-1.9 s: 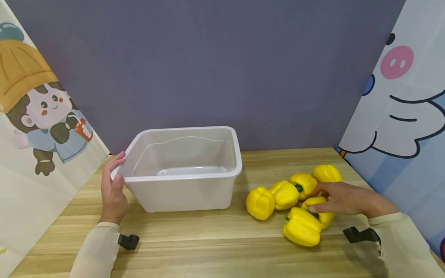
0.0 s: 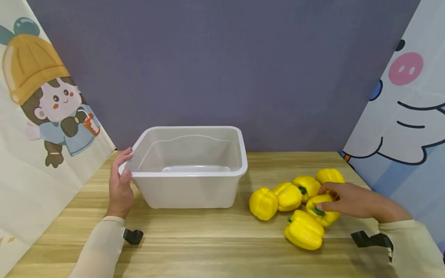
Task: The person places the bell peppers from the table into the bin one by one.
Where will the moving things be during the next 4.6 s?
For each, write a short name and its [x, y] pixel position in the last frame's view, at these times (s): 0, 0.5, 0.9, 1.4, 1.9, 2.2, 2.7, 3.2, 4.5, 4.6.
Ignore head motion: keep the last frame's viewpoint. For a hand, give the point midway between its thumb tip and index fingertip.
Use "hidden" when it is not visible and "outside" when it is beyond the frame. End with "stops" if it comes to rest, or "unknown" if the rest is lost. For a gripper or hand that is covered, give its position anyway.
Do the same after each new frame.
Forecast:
yellow bell pepper: [324, 210] [325, 207] [325, 206] [323, 202] [323, 200] [319, 196] [316, 194] [315, 193] [312, 190] [312, 190]
right hand: [322, 202] [324, 199] [325, 197] [326, 193] [326, 190] [324, 187] [321, 186] [319, 185] [317, 181] [317, 180]

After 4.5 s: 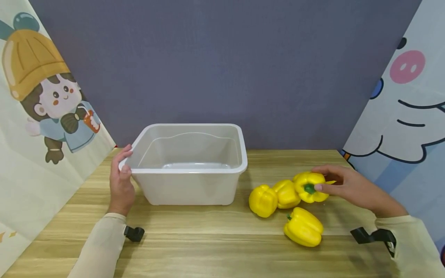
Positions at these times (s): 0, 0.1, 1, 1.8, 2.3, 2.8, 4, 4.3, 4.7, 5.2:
yellow bell pepper: [311, 188] [311, 188] [305, 183] [298, 180] [299, 173] [295, 174] [283, 168] [282, 160] [273, 158] [269, 152]
right hand: [317, 178] [316, 178] [314, 174] [309, 173] [311, 167] [308, 168] [295, 161] [292, 153] [284, 151] [281, 147]

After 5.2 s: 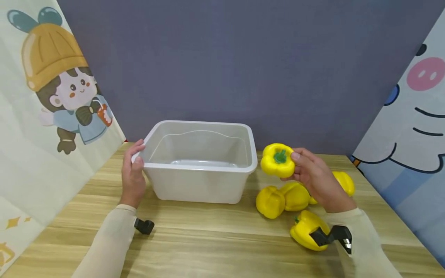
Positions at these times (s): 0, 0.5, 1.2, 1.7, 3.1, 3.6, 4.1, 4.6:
yellow bell pepper: [277, 160] [273, 153] [266, 149] [263, 146] [248, 138] [237, 139] [234, 143] [232, 141]
right hand: [291, 156] [285, 148] [276, 144] [274, 142] [258, 133] [247, 134] [244, 136] [241, 135]

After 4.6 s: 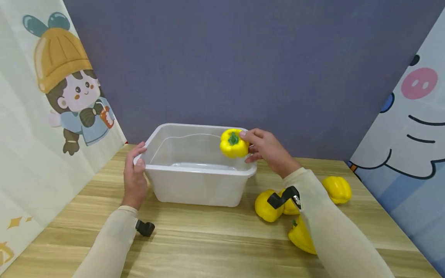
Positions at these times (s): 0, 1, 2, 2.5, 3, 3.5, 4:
yellow bell pepper: [234, 143] [230, 141] [226, 140] [225, 139] [224, 138] [223, 137] [221, 142]
right hand: [243, 137] [237, 134] [230, 132] [228, 132] [225, 130] [224, 131] [221, 136]

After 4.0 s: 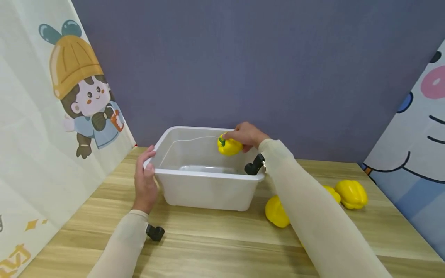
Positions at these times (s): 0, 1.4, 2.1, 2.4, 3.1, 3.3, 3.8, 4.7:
yellow bell pepper: [230, 144] [226, 152] [228, 160] [229, 161] [230, 162] [231, 163] stops
right hand: [230, 138] [224, 146] [226, 154] [227, 155] [227, 157] [228, 159] [227, 161] [227, 163]

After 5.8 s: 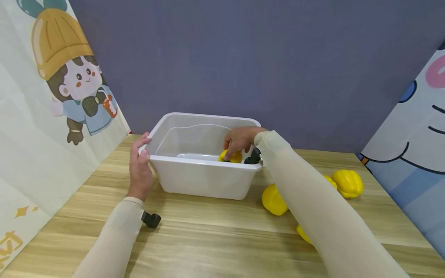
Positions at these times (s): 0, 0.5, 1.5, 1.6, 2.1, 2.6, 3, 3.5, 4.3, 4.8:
yellow bell pepper: [230, 157] [231, 158] [208, 153] stops
right hand: [226, 155] [227, 156] [227, 149] [227, 148] [224, 143] [223, 138] [224, 135] [232, 129] [246, 120] [256, 129]

